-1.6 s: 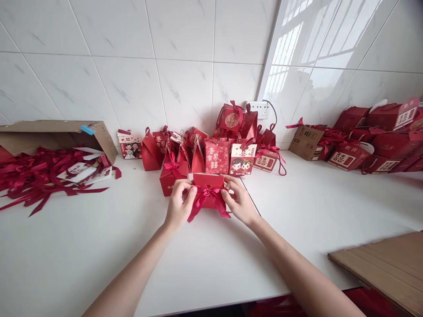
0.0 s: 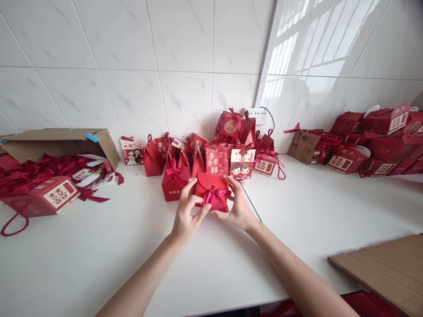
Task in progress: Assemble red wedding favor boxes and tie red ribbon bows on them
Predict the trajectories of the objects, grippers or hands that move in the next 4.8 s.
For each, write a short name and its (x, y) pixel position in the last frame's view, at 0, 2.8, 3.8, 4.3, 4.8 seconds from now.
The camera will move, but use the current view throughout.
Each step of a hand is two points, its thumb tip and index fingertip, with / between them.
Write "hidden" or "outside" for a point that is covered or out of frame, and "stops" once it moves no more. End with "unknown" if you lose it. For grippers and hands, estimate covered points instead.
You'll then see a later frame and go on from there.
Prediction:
left hand: (206, 201)/(203, 205) (210, 206)/(198, 186) (180, 186)/(168, 179) (181, 187)/(170, 179) (182, 188)/(171, 180)

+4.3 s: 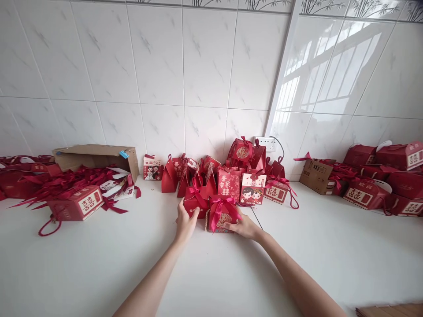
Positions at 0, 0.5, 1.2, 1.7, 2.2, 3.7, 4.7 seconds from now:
red gift box with ribbon bow and gold rope handles: (222, 214) (222, 210) (229, 214) (259, 217) (278, 204) (222, 222) (224, 228)
small red cube box with bow and gold emblem: (196, 202) (196, 201) (200, 203) (230, 208) (241, 209) (246, 203) (246, 203)
left hand: (194, 206)/(184, 197) (196, 207)/(186, 198) (197, 207)/(190, 197) (221, 221)/(218, 202) (245, 224)/(222, 202) (196, 198)/(189, 190) (215, 215)/(206, 226)
right hand: (222, 224)/(224, 209) (223, 224)/(221, 206) (229, 229)/(227, 208) (261, 222)/(257, 197) (278, 200)/(280, 187) (225, 241)/(231, 193) (233, 208)/(239, 223)

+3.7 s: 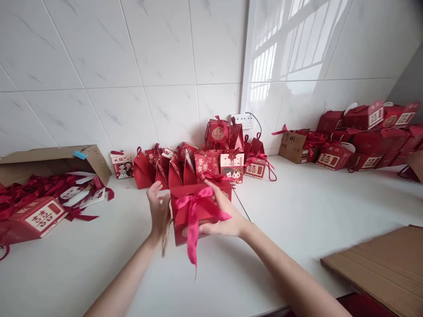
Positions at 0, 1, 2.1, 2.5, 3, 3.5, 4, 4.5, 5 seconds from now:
left hand: (168, 192)/(161, 184) (188, 207)/(181, 219) (181, 209)/(174, 218) (182, 206)/(175, 215) (184, 206)/(176, 218) (183, 204)/(178, 217) (192, 232)/(187, 237) (192, 235)/(188, 240) (183, 227)/(178, 236)
right hand: (197, 233)/(204, 181) (206, 195)/(216, 209) (203, 203)/(213, 210) (203, 203)/(214, 210) (207, 203)/(216, 211) (204, 230)/(204, 184) (196, 230)/(204, 190) (197, 231)/(201, 194) (200, 228)/(202, 192)

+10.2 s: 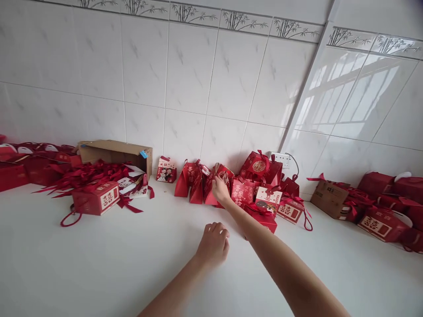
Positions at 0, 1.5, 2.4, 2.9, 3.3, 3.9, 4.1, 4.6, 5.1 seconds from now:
red floral triangular box with gold handle: (215, 189) (241, 256) (246, 263) (246, 262) (246, 261) (247, 259) (248, 261) (266, 231) (273, 242)
left hand: (223, 240)/(229, 241) (242, 232)/(247, 228) (244, 235)/(253, 229) (243, 235)/(250, 228) (246, 236)/(245, 217) (247, 235)/(240, 229) (248, 236)/(240, 229) (255, 250)/(244, 217) (253, 259)/(252, 227)
right hand: (210, 179)/(210, 177) (257, 236)/(251, 235) (257, 238)/(256, 239) (256, 238)/(254, 242) (256, 238)/(255, 243) (256, 238)/(257, 244) (256, 239)/(257, 244) (301, 221)/(299, 225) (301, 227)/(290, 219)

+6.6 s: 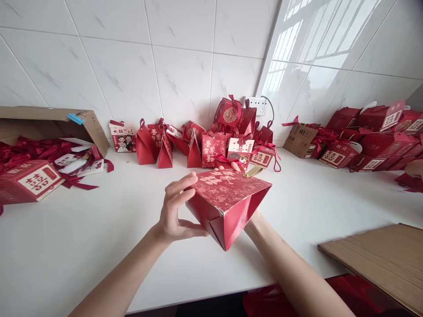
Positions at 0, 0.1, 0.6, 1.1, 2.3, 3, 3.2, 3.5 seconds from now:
red floral triangular box with gold handle: (228, 203) (227, 203) (200, 176) (180, 159) (175, 153) stops
left hand: (215, 230)/(194, 191) (216, 231)/(202, 196) (173, 172)/(171, 170) (164, 183)/(157, 173) (171, 184)/(167, 172) (182, 186)/(183, 176) (184, 187)/(187, 178) (186, 189)/(190, 180)
right hand: (247, 168)/(231, 164) (244, 169)/(228, 165) (216, 181)/(219, 183) (173, 166)/(180, 164) unknown

